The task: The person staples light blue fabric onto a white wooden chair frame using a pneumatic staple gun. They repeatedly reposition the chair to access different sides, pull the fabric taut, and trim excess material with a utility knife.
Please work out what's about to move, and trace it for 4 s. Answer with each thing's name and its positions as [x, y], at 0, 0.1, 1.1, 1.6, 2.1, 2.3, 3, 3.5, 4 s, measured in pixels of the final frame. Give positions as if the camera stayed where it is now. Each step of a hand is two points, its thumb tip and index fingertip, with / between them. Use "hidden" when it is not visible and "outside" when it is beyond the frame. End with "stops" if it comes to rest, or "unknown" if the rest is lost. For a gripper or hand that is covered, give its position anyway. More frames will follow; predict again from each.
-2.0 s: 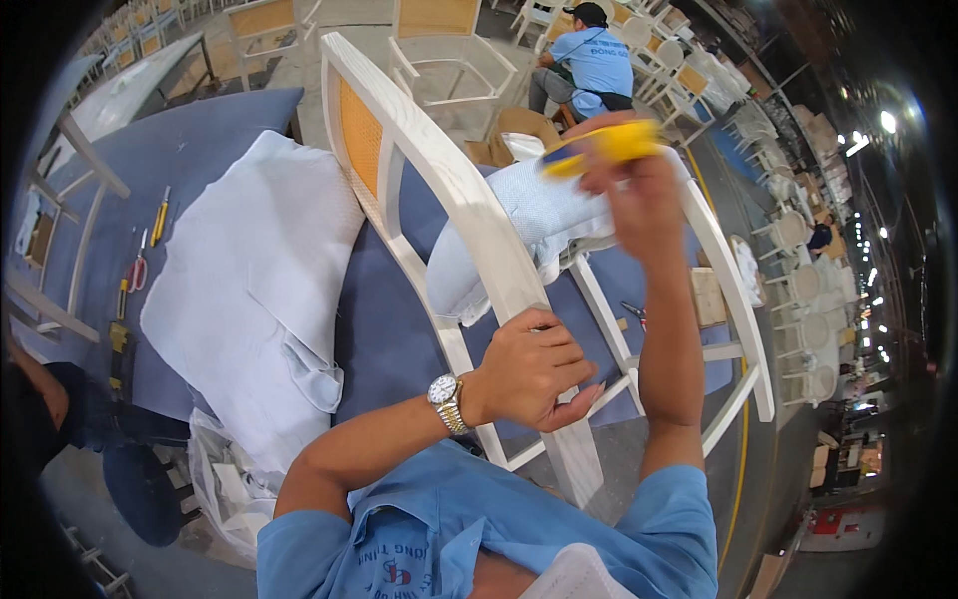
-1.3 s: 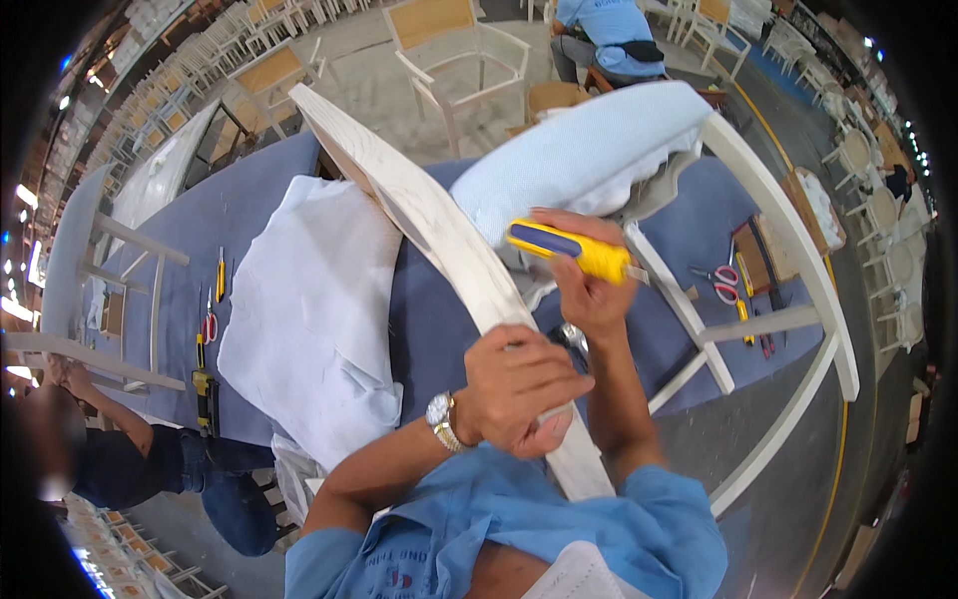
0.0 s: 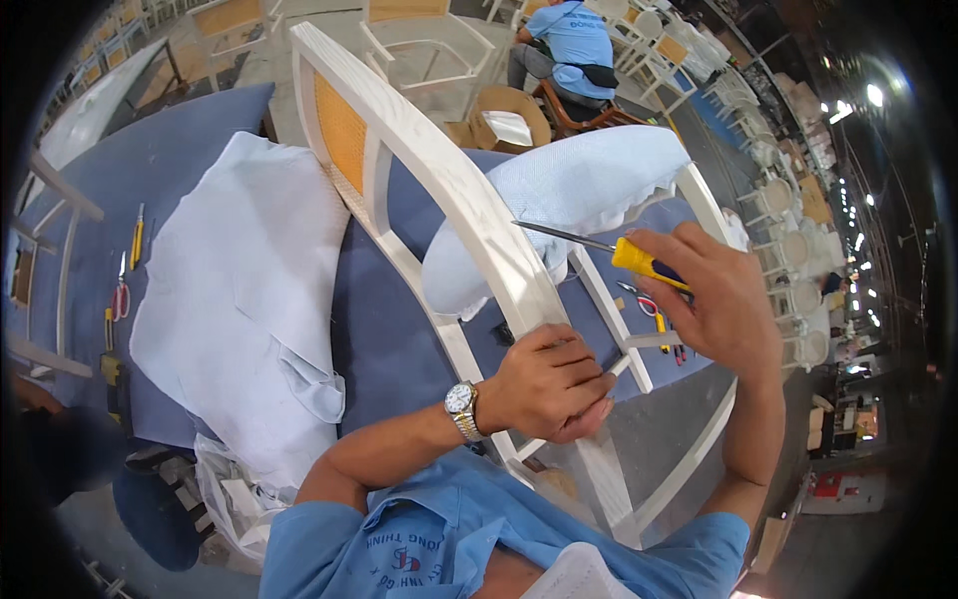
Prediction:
white wooden chair with light blue seat: [531, 255] [529, 256] [524, 247] [525, 252] [524, 253] [527, 252] [532, 248] [551, 258] [550, 243]
yellow and blue handled screwdriver: [626, 255] [625, 253] [614, 257] [600, 282] [594, 279] [582, 292] [592, 275] [591, 270] [570, 274]
left hand: [592, 398]/[610, 383] [597, 398]/[610, 384] [604, 397]/[612, 380] [600, 392]/[610, 380] [602, 389]/[609, 380] [601, 387]/[619, 375] [598, 386]/[612, 375] [586, 324]/[601, 297] [536, 190]/[537, 174]
right hand: [647, 275]/[642, 235] [642, 285]/[638, 241] [636, 290]/[621, 245] [609, 306]/[615, 270] [602, 300]/[608, 268] [590, 299]/[598, 280] [591, 299]/[615, 286] [589, 289]/[605, 269] [582, 277]/[563, 295]

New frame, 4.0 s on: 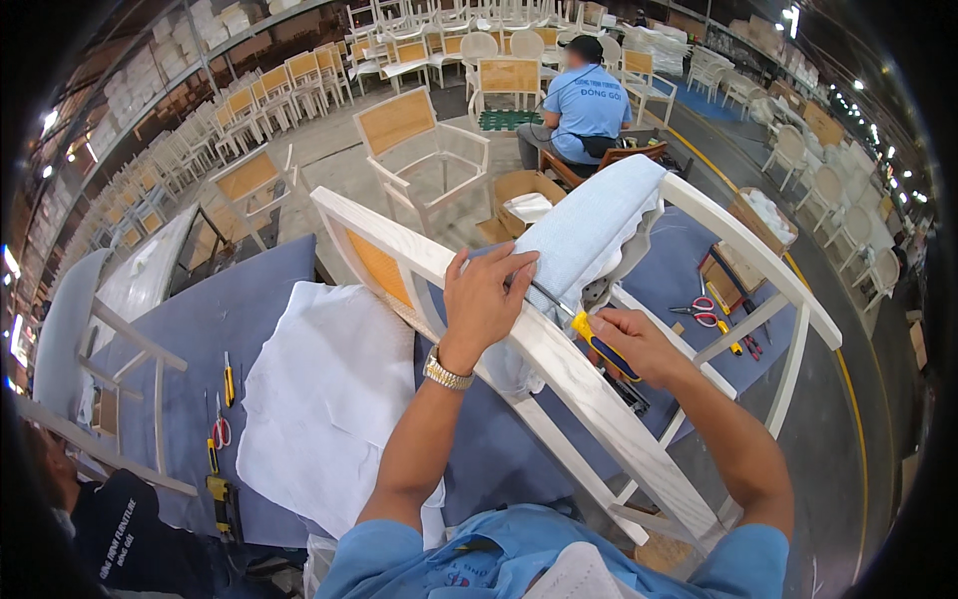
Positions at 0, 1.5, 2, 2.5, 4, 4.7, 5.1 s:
white wooden chair with light blue seat: [561, 307] [631, 287] [602, 281] [596, 280] [580, 313] [615, 352] [609, 377]
yellow and blue handled screwdriver: [584, 325] [743, 263] [742, 262] [749, 267] [732, 273] [804, 433] [759, 468]
left hand: [532, 270]/[531, 256] [614, 123]/[601, 105] [654, 204]/[625, 163] [598, 84]/[592, 87] [678, 486]/[684, 429] [717, 494]/[713, 474] [718, 491]/[700, 466]
right hand: [593, 324]/[586, 344] [742, 274]/[743, 272] [744, 275]/[743, 268] [752, 279]/[750, 273] [739, 292]/[736, 279] [806, 440]/[798, 432] [748, 477]/[750, 469]

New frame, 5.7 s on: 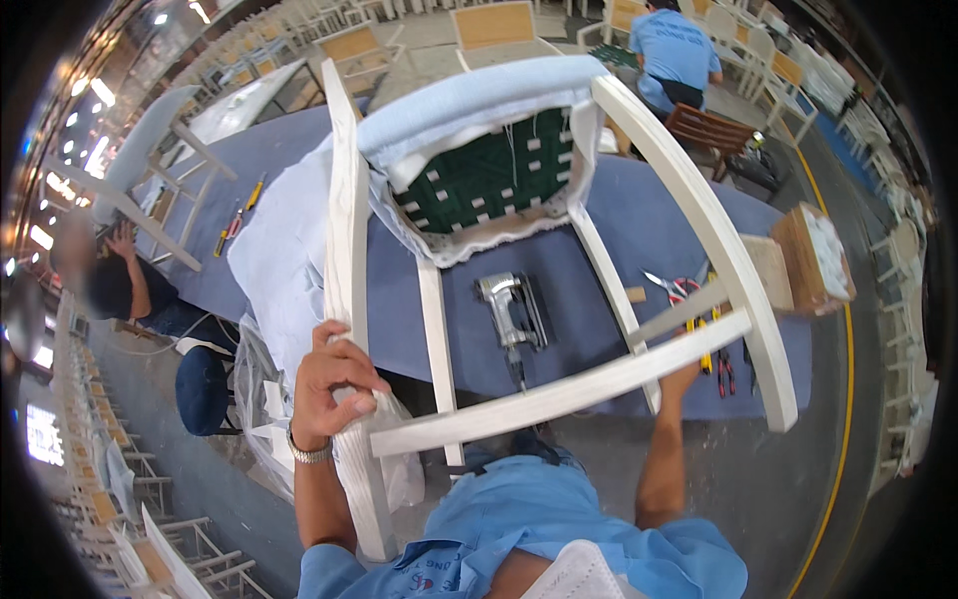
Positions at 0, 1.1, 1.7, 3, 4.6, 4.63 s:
white wooden chair with light blue seat: [486, 217] [482, 211] [486, 196] [487, 178] stops
yellow and blue handled screwdriver: [698, 332] [659, 309] stops
silver pneumatic staple gun: [512, 311] [509, 311] [587, 179] [592, 139] [528, 156] [540, 157]
left hand: [378, 402]/[380, 390] [543, 36]/[524, 54] [587, 71]/[557, 57] [524, 29]/[528, 36] [517, 90]/[511, 72] [518, 96]/[519, 75]
right hand: [670, 342]/[687, 330] [501, 334]/[511, 301] [565, 189]/[588, 171] [568, 145]/[572, 144] [503, 178]/[519, 161] [511, 177]/[526, 163]

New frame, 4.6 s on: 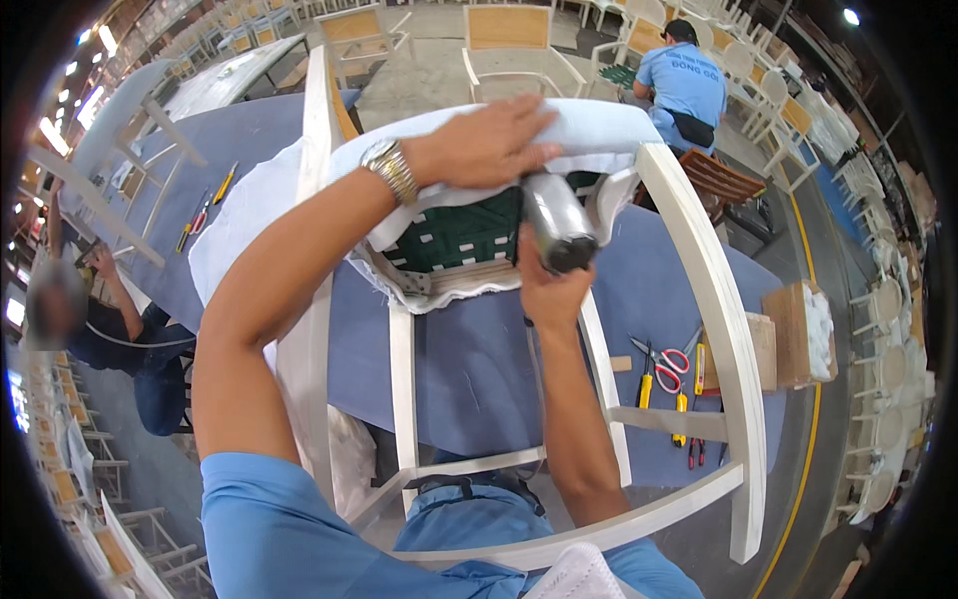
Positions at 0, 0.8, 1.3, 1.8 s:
silver pneumatic staple gun: [555, 220] [565, 225] [533, 215] [566, 219]
left hand: [550, 148]/[551, 110] [516, 156]/[510, 90] [486, 161]/[514, 88] [507, 118]/[520, 76]
right hand: [517, 241]/[537, 224] [529, 237]/[541, 220] [496, 235]/[516, 223] [533, 236]/[548, 217]

